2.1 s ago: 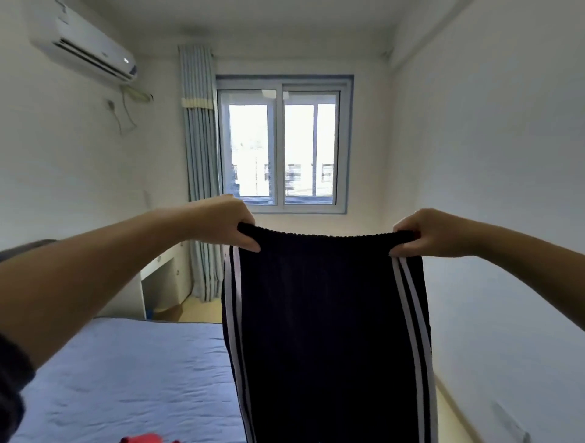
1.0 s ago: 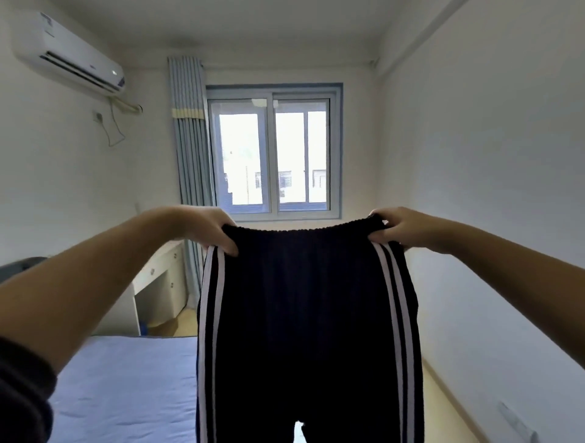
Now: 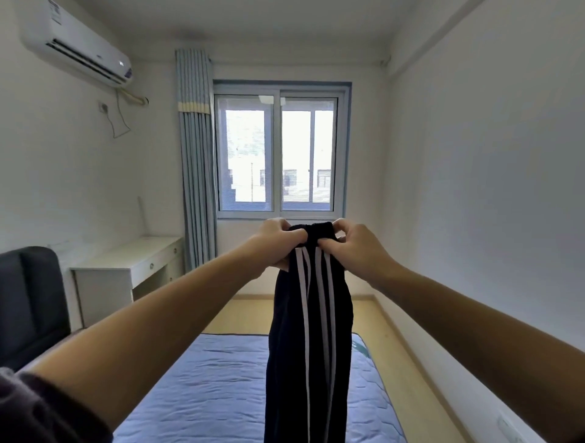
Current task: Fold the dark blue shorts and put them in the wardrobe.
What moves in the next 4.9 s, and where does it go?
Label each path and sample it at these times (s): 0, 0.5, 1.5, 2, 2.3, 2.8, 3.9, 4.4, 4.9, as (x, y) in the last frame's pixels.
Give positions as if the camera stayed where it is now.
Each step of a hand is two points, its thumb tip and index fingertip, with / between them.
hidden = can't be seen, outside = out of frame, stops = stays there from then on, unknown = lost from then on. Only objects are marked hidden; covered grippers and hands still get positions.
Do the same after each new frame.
dark blue pants with white side stripes: (311, 343) (321, 343) (328, 342) (321, 355) (307, 352) (309, 366) (330, 339) (300, 292) (314, 282)
left hand: (305, 236)/(301, 237) (288, 268)/(316, 262) (294, 268)/(309, 247) (292, 274)/(299, 271) (286, 262)/(292, 260) (276, 298)/(276, 298) (297, 249)/(295, 238) (285, 208)/(284, 202) (298, 237)/(293, 229)
right hand: (317, 238)/(319, 233) (318, 269)/(324, 260) (354, 256)/(342, 238) (350, 285)/(338, 268) (344, 289)/(333, 274) (355, 289)/(349, 289) (366, 249)/(360, 246) (328, 208)/(328, 200) (343, 242)/(347, 231)

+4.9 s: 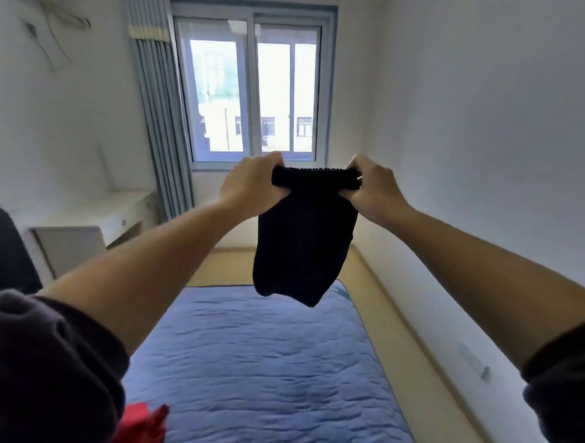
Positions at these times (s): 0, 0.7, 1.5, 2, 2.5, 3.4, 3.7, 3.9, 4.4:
dark blue pants with white side stripes: (306, 237) outside outside outside outside outside outside stops
left hand: (287, 186)/(281, 176) outside outside outside outside outside outside outside outside
right hand: (339, 191)/(345, 178) outside outside outside outside outside outside outside outside

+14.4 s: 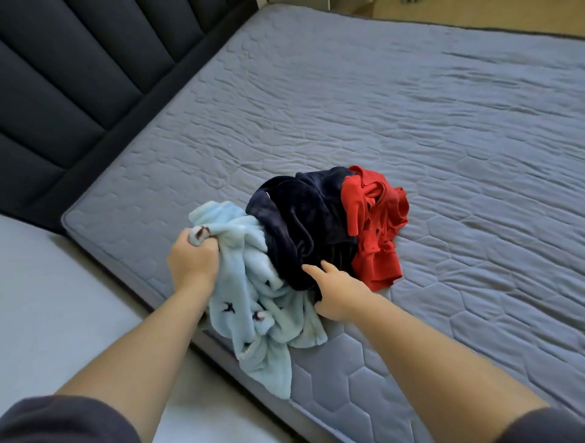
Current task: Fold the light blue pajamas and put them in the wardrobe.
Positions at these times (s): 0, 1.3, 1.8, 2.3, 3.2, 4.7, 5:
light blue fleece pajama top: (251, 292) hidden hidden outside outside hidden hidden

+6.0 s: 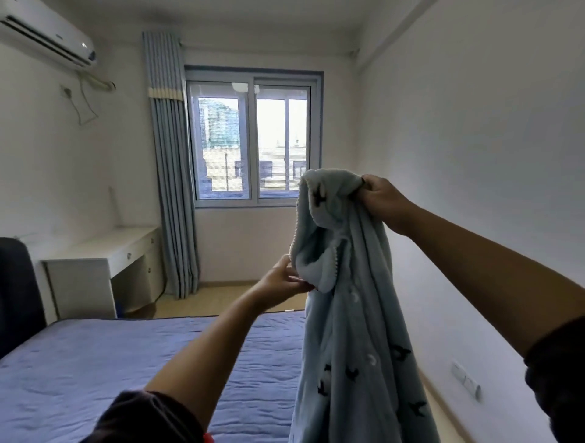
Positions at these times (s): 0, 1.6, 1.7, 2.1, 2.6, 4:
light blue fleece pajama top: (356, 324) (296, 316) (303, 330) (303, 358) (297, 355) outside
left hand: (314, 288)/(306, 261) (231, 192)/(225, 198) (233, 204)/(230, 208) (226, 254)/(232, 257) (244, 282)/(248, 287) outside
right hand: (349, 186)/(345, 191) (371, 211)/(365, 217) (376, 209)/(370, 219) (375, 249)/(363, 257) (340, 273)/(337, 280) outside

